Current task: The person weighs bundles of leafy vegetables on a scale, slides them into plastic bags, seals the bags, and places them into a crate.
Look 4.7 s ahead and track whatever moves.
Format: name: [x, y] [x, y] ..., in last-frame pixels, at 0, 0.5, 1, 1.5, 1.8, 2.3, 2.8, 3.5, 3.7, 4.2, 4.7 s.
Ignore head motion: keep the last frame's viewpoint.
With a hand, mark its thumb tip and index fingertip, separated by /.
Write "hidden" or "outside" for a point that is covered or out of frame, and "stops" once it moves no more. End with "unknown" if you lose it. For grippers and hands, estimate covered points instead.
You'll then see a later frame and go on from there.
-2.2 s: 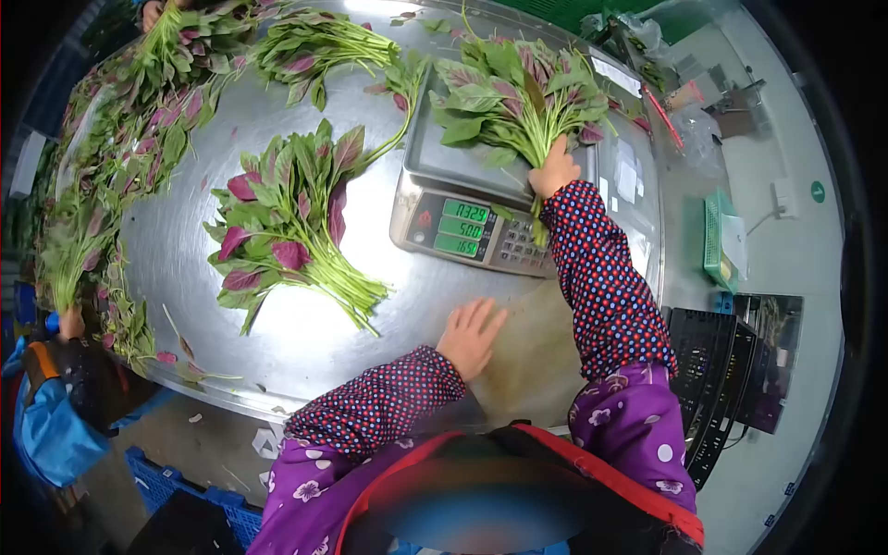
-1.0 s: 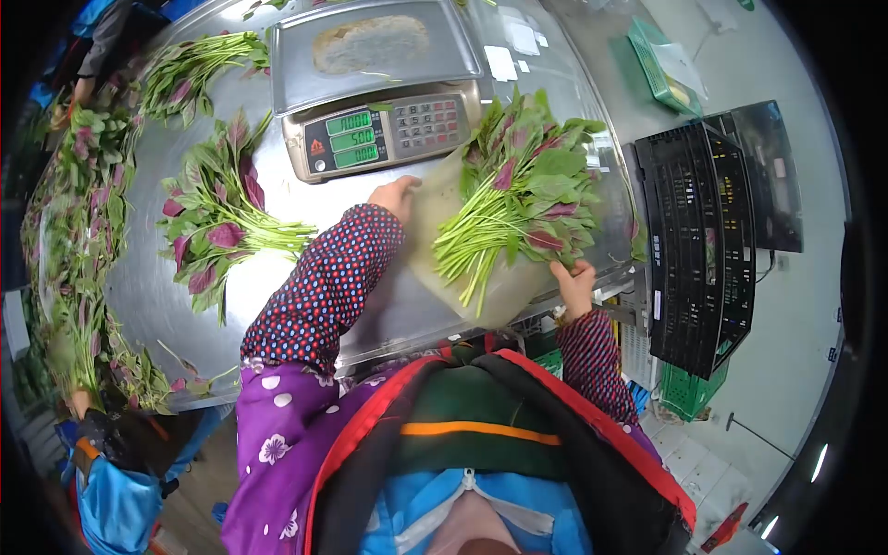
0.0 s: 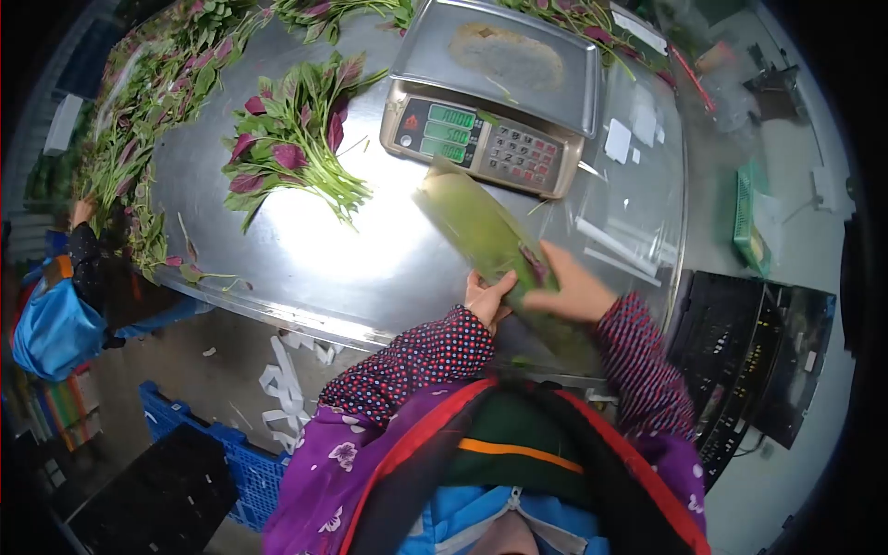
bunch of green and purple amaranth: [502, 257] [614, 270] [605, 365] [603, 324] [575, 321] [583, 319] [755, 289] [658, 333] [663, 313] [705, 351] [611, 251]
translucent yellowish wrapping sheet: [497, 250] [622, 263] [609, 361] [616, 315] [588, 312] [596, 307] [780, 300] [685, 357] [690, 340] hidden [695, 291]
clear plastic bag: hidden hidden [646, 200] [658, 215] [630, 231] [608, 284] [733, 298] [656, 341] [662, 321] [725, 378] [595, 274]
left hand: [509, 279]/[497, 264] [543, 265]/[537, 237] [588, 258]/[599, 252] [629, 325]/[644, 316] [572, 276]/[561, 265] [522, 354]/[530, 341] [817, 234]/[809, 158] [590, 392]/[647, 249] [593, 377]/[644, 229] [709, 334]/[732, 328] [502, 310]/[496, 283]
right hand: [530, 295]/[543, 241] [630, 334]/[652, 281] [591, 437]/[625, 406] [609, 355]/[647, 349] [624, 340]/[619, 334] [571, 391]/[573, 388] [816, 401]/[799, 421] [781, 473]/[772, 458] [749, 479]/[752, 455] unknown

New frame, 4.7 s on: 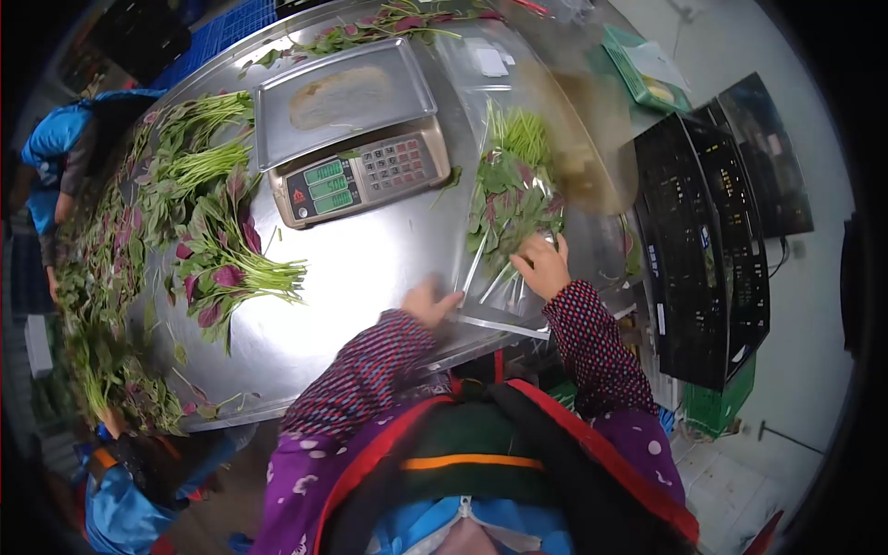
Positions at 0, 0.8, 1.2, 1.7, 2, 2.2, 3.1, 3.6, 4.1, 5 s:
bunch of green and purple amaranth: [513, 187] [511, 209] [511, 209] [487, 275] [486, 279] [528, 292] [718, 212] hidden hidden hidden
clear plastic bag: [511, 215] [501, 234] [509, 230] [489, 275] [488, 280] [540, 298] [719, 212] hidden hidden hidden
bunch of green and purple amaranth: [233, 261] [233, 261] [233, 261] [233, 261] [233, 261] [233, 261] [233, 261] [233, 261] [223, 262] [163, 362]
left hand: [450, 295]/[435, 276] [427, 299]/[428, 299] [445, 286]/[460, 280] [417, 301]/[409, 305] [405, 324]/[421, 304] [461, 282]/[472, 268] [492, 279]/[491, 274] [331, 351]/[322, 349] [275, 264]/[282, 265] [184, 346]/[188, 344]
right hand: [523, 260]/[523, 250] [545, 433]/[548, 428] [557, 316]/[554, 304] [535, 340]/[533, 343] [532, 366]/[536, 346] [602, 349]/[624, 317] [749, 205]/[751, 194] [589, 106]/[591, 77] [268, 271]/[277, 265] [223, 211]/[208, 181]

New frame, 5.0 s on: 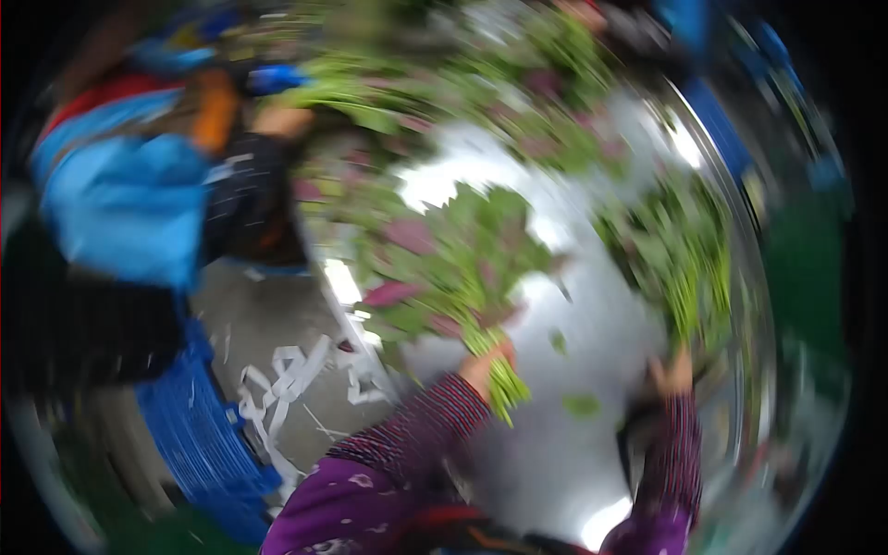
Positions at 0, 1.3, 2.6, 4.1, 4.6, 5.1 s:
translucent yellowish wrapping sheet: outside outside outside outside [661, 548] [623, 553]
bunch of green and purple amaranth: [458, 277] [459, 276] [536, 401] [716, 450] stops
small bunch of leafy greens: [673, 271] [623, 399] [693, 518] hidden hidden hidden
handful of amaranth stalks: hidden hidden hidden [691, 486] [588, 521] [611, 466]
left hand: [505, 344]/[508, 348] [509, 346]/[509, 345] [520, 472]/[523, 466] [673, 500]/[675, 494] [560, 536]/[555, 536] [616, 489]/[613, 482]
right hand: [653, 364]/[682, 336] [712, 399]/[714, 391] [519, 479]/[523, 461] outside/[546, 554] [637, 553]/outside [687, 525]/[696, 519]

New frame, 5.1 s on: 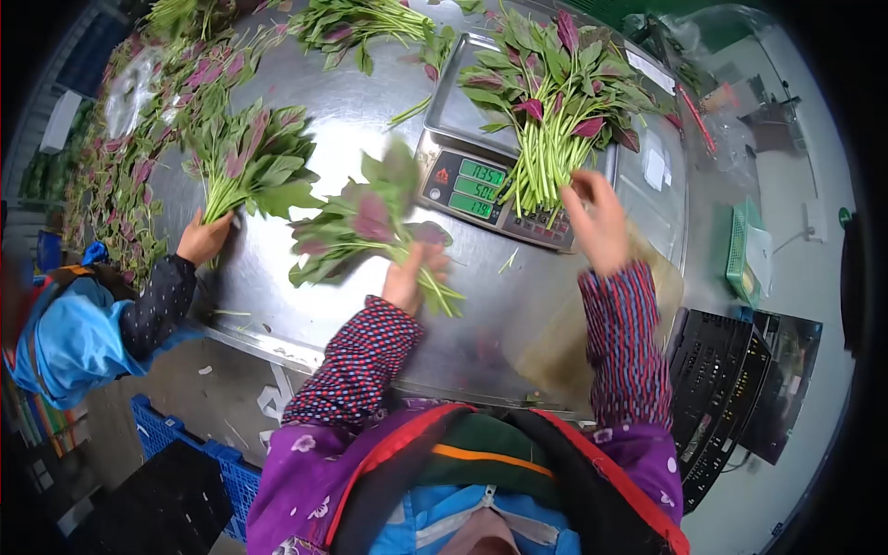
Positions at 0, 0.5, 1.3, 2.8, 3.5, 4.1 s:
handful of amaranth stalks: [375, 229] [328, 228] [393, 185] [182, 158] [228, 159] [350, 171]
bunch of green and purple amaranth: [250, 164] [250, 164] [250, 164] [250, 164] [248, 157] [351, 188]
left hand: [413, 242]/[422, 240] [367, 238]/[374, 234] [420, 242]/[430, 228] [199, 221]/[187, 206] [217, 218]/[204, 201] [271, 286]/[281, 247]
right hand: [569, 194]/[584, 180] [603, 135]/[604, 135] [447, 239]/[457, 238] [334, 297]/[330, 282] [398, 334]/[395, 324] [477, 379]/[476, 372]

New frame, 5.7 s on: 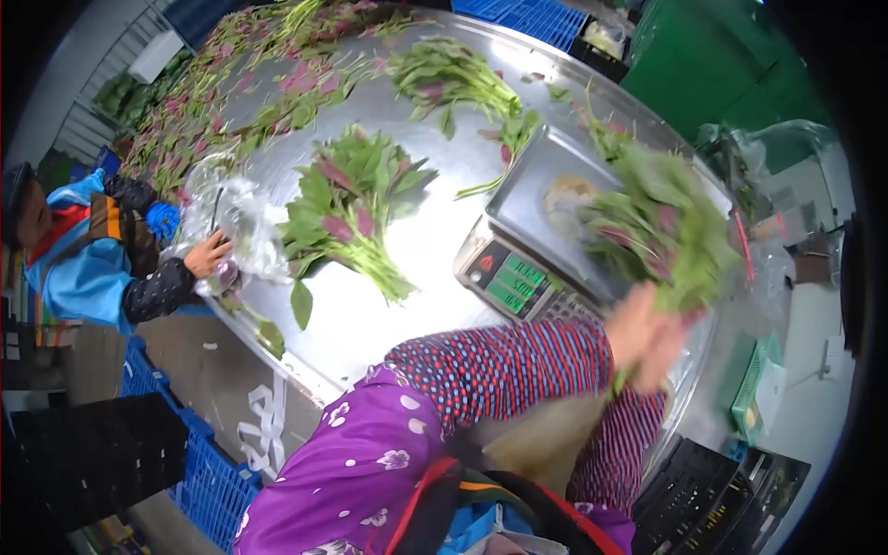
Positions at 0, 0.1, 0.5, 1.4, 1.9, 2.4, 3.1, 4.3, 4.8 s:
translucent yellowish wrapping sheet: [548, 437] [548, 437] [548, 437] [507, 429] [543, 420] [613, 519] [609, 511] [612, 457] [611, 439]
bunch of green and purple amaranth: [659, 243] [705, 315] [598, 421] [528, 441] [543, 419] [609, 514] [601, 504] [589, 477] [591, 453]
clear plastic bag: hidden hidden hidden hidden hidden [674, 353] [684, 400] [656, 400] [656, 390]
left hand: [655, 318]/[650, 299] [652, 400]/[653, 375] [561, 446]/[566, 421] [449, 464]/[459, 452] [528, 433]/[520, 415] [640, 390]/[641, 382] [645, 445]/[652, 444] [622, 421]/[629, 406] [617, 411]/[610, 401]
right hand: [648, 316]/[655, 310] [666, 395]/[666, 384] [588, 464]/[600, 460] [589, 394]/[594, 391] [551, 480]/[573, 436] [576, 552]/[613, 542] [569, 545]/[604, 533] [658, 450]/[644, 435] [641, 444]/[637, 438]

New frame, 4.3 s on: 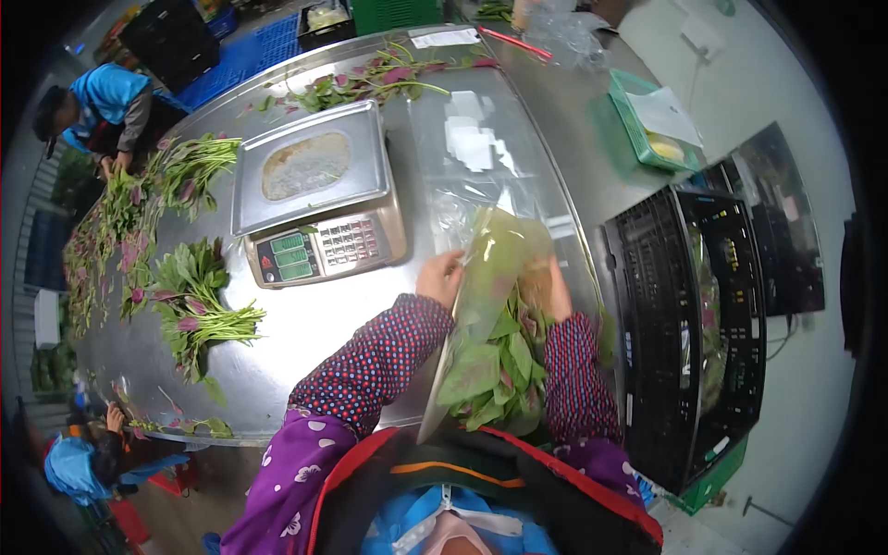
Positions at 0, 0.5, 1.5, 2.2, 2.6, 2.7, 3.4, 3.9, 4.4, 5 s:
translucent yellowish wrapping sheet: [493, 305] [492, 291] [452, 321] [408, 328] [399, 355] [390, 366] [321, 419] [332, 441] [429, 359] [609, 166]
bunch of green and purple amaranth: [497, 340] [490, 318] [458, 336] [408, 332] [399, 359] [389, 371] [318, 439] [347, 433] [414, 382] [446, 292]
clear plastic bag: [486, 222] [492, 214] [444, 277] [401, 286] [390, 339] [381, 356] [309, 430] [351, 428] [419, 370] [446, 315]
left hand: [461, 269]/[456, 251] [462, 265]/[457, 263] [397, 386]/[398, 381] [393, 402]/[387, 384] [380, 421]/[378, 414] [370, 429]/[369, 421] [288, 490]/[228, 370] [351, 462]/[283, 361] [391, 417]/[368, 290] [396, 386]/[400, 370]
right hand: [551, 257]/[529, 259] [538, 268]/[535, 267] [488, 375]/[487, 357] [378, 384]/[375, 363] [384, 386]/[383, 361] [383, 387]/[384, 360] [407, 450]/[417, 392] outside/[375, 548] [622, 495]/[607, 469] [557, 290]/[581, 264]

